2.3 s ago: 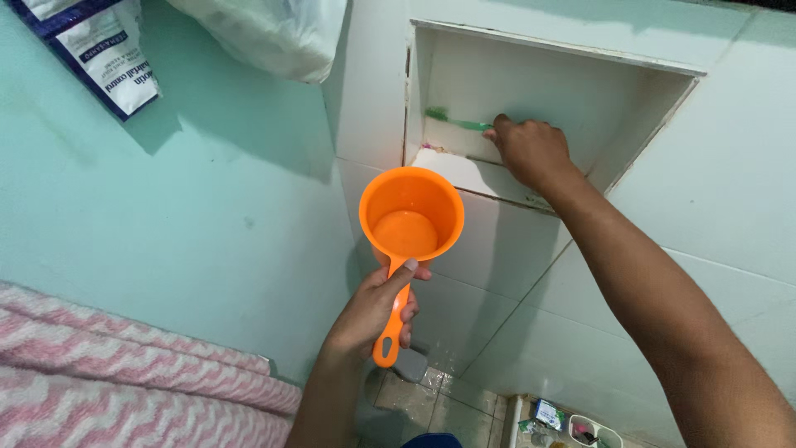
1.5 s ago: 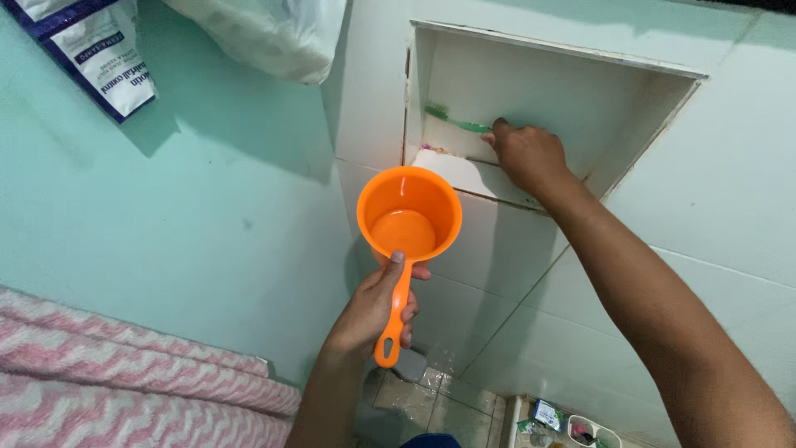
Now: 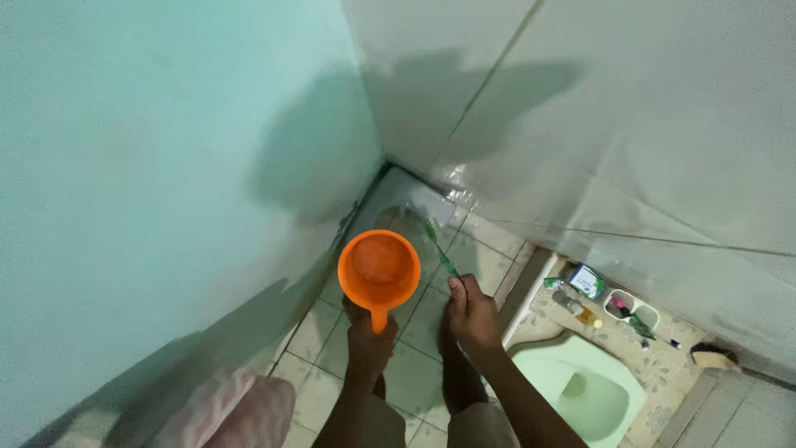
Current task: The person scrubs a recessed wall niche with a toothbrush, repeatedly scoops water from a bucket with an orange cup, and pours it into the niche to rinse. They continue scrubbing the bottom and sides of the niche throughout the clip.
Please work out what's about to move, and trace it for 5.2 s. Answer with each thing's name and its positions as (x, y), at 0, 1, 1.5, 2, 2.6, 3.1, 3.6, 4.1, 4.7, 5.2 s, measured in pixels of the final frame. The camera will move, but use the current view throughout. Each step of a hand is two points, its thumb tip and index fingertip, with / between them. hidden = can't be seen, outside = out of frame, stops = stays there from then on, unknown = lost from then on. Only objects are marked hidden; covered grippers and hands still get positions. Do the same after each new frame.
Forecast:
orange plastic cup with handle: (379, 273) (324, 312) (345, 296) (314, 340) stops
green toothbrush: (446, 264) (419, 251) (423, 252) (441, 271) (611, 268) outside outside outside outside outside
left hand: (393, 319)/(386, 315) (389, 309)/(375, 304) (384, 309)/(365, 298) (371, 312)/(349, 302) (543, 181)/(545, 161) outside outside (657, 1)/outside (638, 24)/outside (643, 19)/outside
right hand: (454, 284)/(454, 295) (421, 265)/(425, 275) (427, 265)/(432, 276) (447, 287)/(450, 292) (627, 304)/(615, 283) outside outside outside outside outside

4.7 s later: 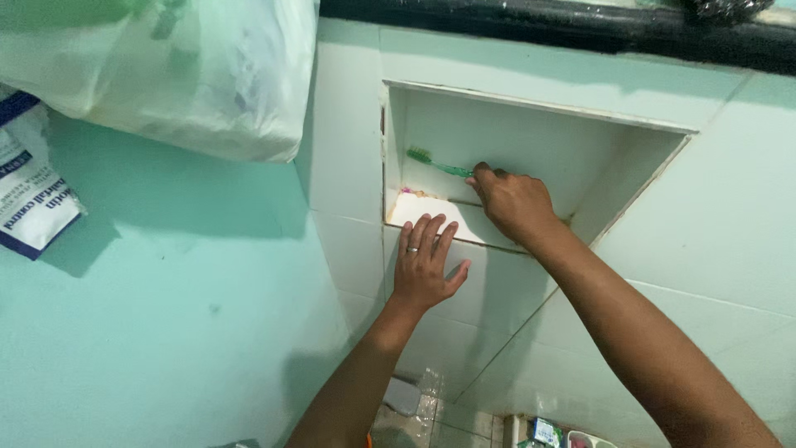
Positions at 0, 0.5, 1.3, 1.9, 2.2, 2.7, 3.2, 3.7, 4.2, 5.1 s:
green toothbrush: (461, 172) (460, 196) (465, 174) (454, 176) (448, 195) (458, 163) (487, 103) (462, 146) (450, 197) (478, 130)
right hand: (468, 182)/(483, 176) (468, 204)/(481, 198) (476, 183)/(493, 178) (463, 185)/(481, 184) (456, 202)/(473, 199) (472, 171)/(489, 167) (495, 118)/(501, 103) (471, 161)/(489, 155) (460, 202)/(479, 198) (489, 144)/(506, 136)

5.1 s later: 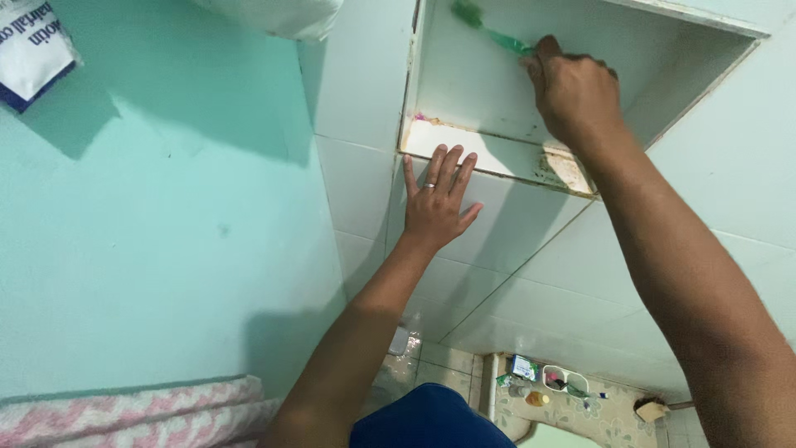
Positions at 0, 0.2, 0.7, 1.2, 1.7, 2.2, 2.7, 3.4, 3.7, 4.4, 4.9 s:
green toothbrush: (514, 45) (504, 78) (483, 126) (527, 38) (501, 85) (476, 127) (496, 65) (468, 130) (489, 112) (553, 37) (560, 46)
right hand: (525, 62)/(543, 55) (513, 95)/(531, 92) (493, 132)/(509, 128) (535, 55)/(555, 48) (510, 99)/(528, 91) (487, 134)/(503, 130) (501, 85)/(520, 89) (478, 139)/(494, 137) (497, 124)/(515, 125) (561, 57)/(574, 57) (568, 71)/(575, 70)

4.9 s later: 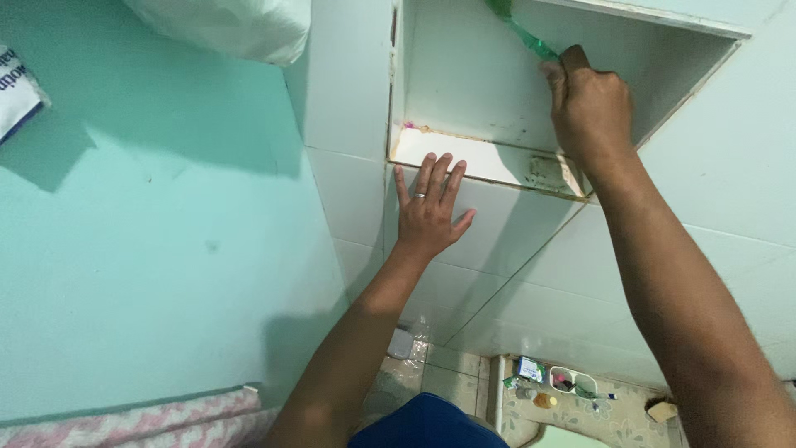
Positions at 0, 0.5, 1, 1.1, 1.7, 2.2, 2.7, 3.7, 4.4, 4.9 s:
green toothbrush: (539, 47) (522, 71) (524, 72) (526, 73) (530, 68) (549, 54) (507, 78) (505, 108) (528, 95) (516, 140)
right hand: (547, 72)/(555, 71) (536, 87)/(546, 88) (538, 88)/(549, 91) (540, 87)/(551, 92) (540, 86)/(551, 93) (558, 78)/(567, 84) (520, 96)/(523, 99) (513, 120)/(527, 117) (535, 109)/(542, 115) (524, 149)/(539, 151)

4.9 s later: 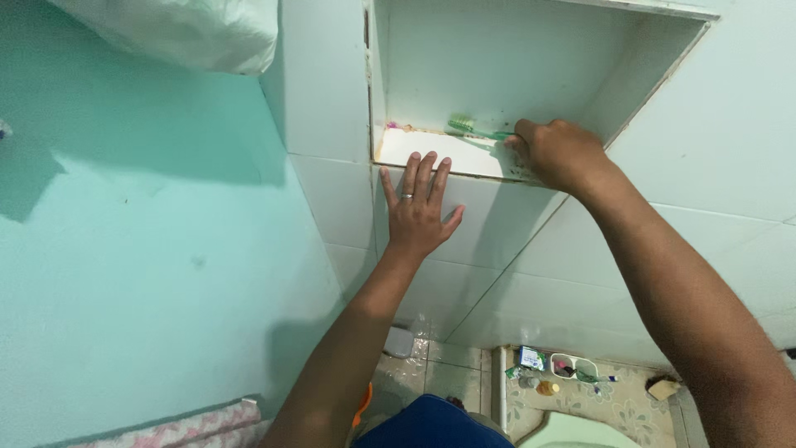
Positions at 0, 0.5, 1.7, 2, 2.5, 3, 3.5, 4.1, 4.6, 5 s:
green toothbrush: (500, 134) (496, 119) (508, 113) (525, 81) (511, 131) (507, 52) (481, 115) (517, 78) (488, 181) (518, 196)
right hand: (508, 143)/(524, 144) (508, 126)/(523, 130) (510, 120)/(551, 148) (528, 96)/(525, 140) (507, 137)/(497, 129) (501, 52)/(492, 43) (480, 114)/(466, 118) (522, 74)/(505, 72) (494, 193)/(490, 183) (521, 220)/(523, 195)

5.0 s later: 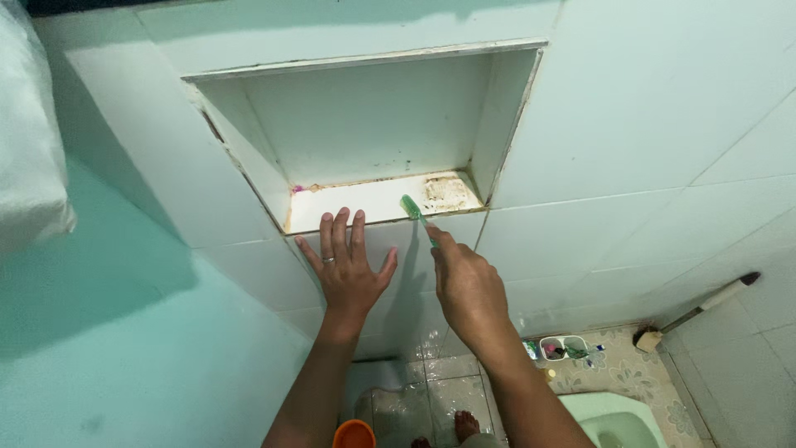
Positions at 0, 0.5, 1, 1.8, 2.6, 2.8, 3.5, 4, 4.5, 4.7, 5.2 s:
green toothbrush: (428, 229) (472, 225) (490, 215) (450, 224) (478, 202) (468, 204) (448, 218) (475, 206) (476, 199) (456, 204) (436, 215)
right hand: (437, 253)/(433, 227) (480, 250)/(477, 228) (498, 250)/(494, 220) (463, 254)/(457, 226) (487, 232)/(483, 209) (477, 237)/(475, 208) (460, 244)/(456, 220) (482, 223)/(488, 223) (485, 221)/(492, 202) (465, 226)/(473, 213) (446, 233)/(454, 228)

